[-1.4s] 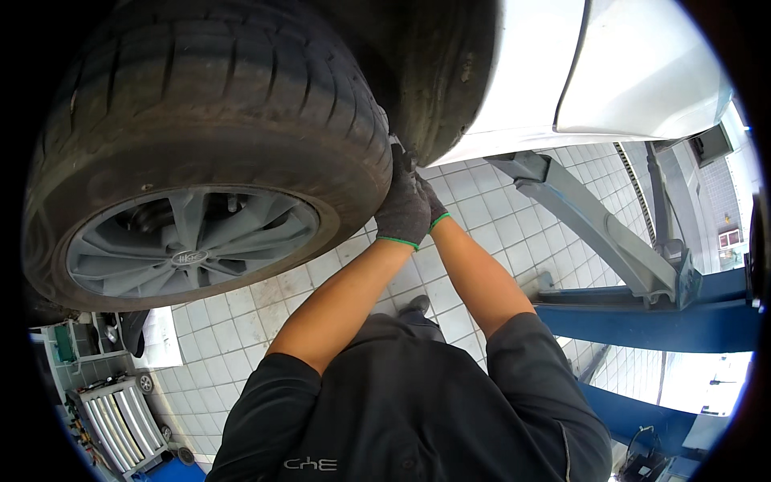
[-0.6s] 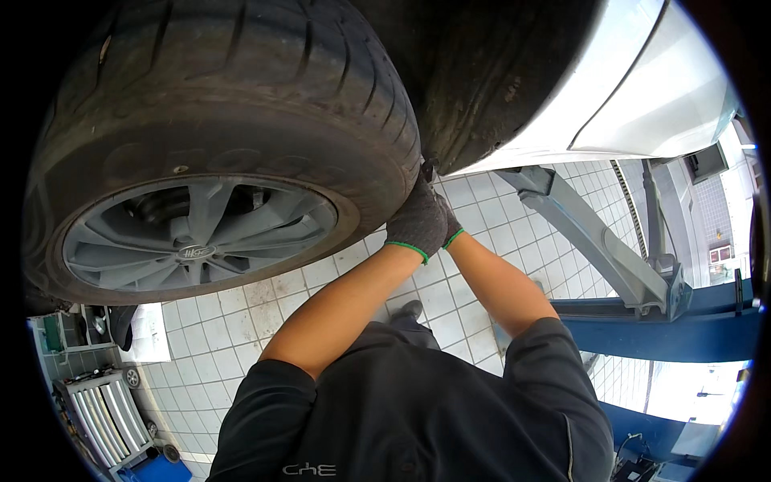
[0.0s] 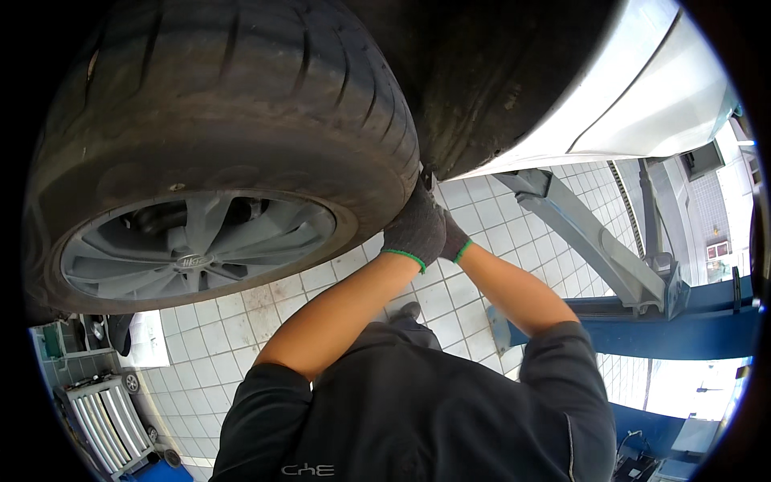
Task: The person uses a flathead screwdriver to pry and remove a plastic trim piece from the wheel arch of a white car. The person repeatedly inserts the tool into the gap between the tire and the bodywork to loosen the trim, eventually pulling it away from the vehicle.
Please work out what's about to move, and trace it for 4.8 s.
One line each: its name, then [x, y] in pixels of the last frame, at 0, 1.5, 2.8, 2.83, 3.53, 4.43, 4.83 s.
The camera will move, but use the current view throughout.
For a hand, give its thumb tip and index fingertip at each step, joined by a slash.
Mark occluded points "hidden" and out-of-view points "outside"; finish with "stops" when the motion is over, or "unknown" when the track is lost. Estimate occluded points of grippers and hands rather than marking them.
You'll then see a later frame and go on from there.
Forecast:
pliers with green and black handles: [429, 183] [431, 184] [430, 202] [433, 199] [428, 218] [480, 262] [574, 235]
left hand: [430, 213]/[426, 194] [436, 207]/[430, 204] [438, 208]/[430, 190] [434, 205]/[426, 186] [439, 205]/[428, 192] [419, 168]/[409, 153] [412, 165]/[407, 150]
right hand: [410, 240]/[403, 222] [413, 232]/[407, 221] [422, 246]/[422, 233] [419, 244]/[420, 227] [416, 256]/[422, 230] [487, 284]/[476, 275] [572, 251]/[577, 221]

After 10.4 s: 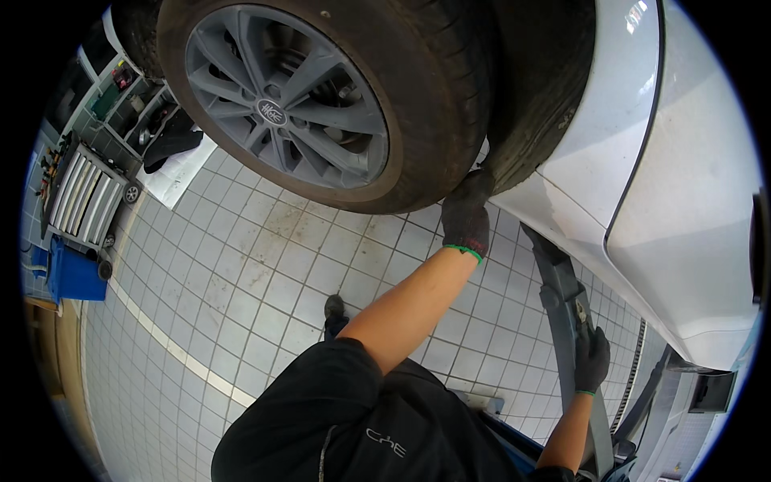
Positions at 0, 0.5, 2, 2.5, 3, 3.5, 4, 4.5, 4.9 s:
left hand: [481, 177]/[484, 172] [487, 180]/[487, 178] [493, 187]/[486, 180] [493, 171]/[492, 181] [338, 282]/[348, 276] [141, 346]/[143, 344] [187, 313]/[189, 315] [182, 319]/[181, 326] [182, 313]/[188, 310]
right hand: [583, 341]/[600, 330] [584, 341]/[600, 330] [584, 341]/[600, 329] [585, 342]/[603, 331] [483, 222]/[469, 207] [478, 195]/[500, 174] [497, 200]/[523, 192] [507, 203]/[535, 196] [511, 202]/[531, 199]

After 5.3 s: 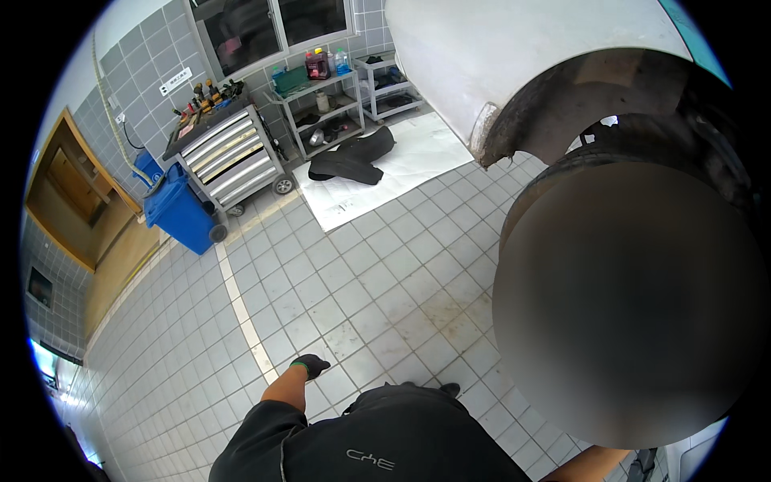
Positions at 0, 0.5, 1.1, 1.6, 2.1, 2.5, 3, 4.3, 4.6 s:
left hand: [329, 366]/[320, 367] [333, 361]/[332, 361] [326, 358]/[330, 357] [335, 367]/[329, 368] [403, 351]/[393, 354] [589, 431]/[598, 417] [641, 378]/[643, 368] [640, 377]/[640, 369] [637, 370]/[639, 358]
right hand: [650, 400]/[658, 399] [652, 402]/[658, 401] [653, 399]/[657, 397] [654, 395]/[656, 392] [645, 396]/[641, 389] outside outside [636, 479]/[647, 476] [636, 477]/[646, 475]

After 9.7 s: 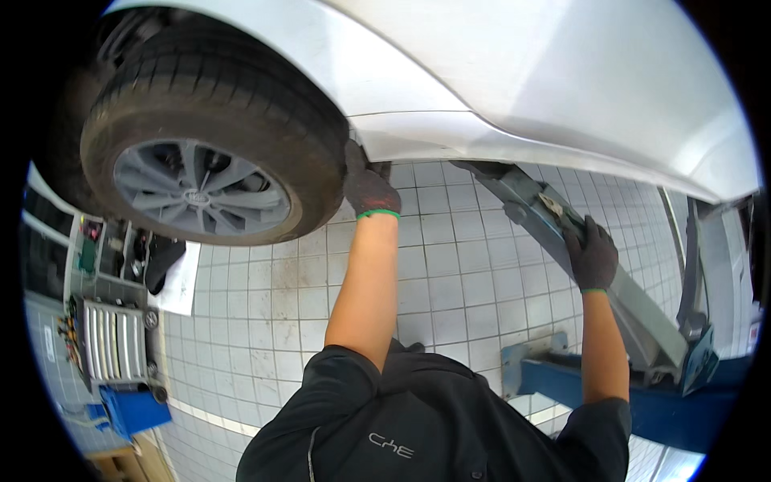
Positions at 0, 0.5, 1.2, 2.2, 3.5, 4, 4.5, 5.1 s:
pliers with green and black handles: [564, 217] [562, 214] [569, 218] [382, 198] [380, 200] [384, 180] [386, 197] [382, 182]
left hand: [355, 149]/[357, 138] [366, 152]/[369, 145] [369, 138]/[382, 139] [383, 215]/[370, 173] [387, 209]/[373, 162] [393, 192]/[372, 149] stops
right hand: [569, 233]/[589, 218] [571, 231]/[588, 214] [572, 232]/[590, 213] [375, 229]/[382, 214] [368, 236]/[378, 231] [367, 199]/[370, 176] [381, 241]/[381, 231] [360, 200]/[366, 166]

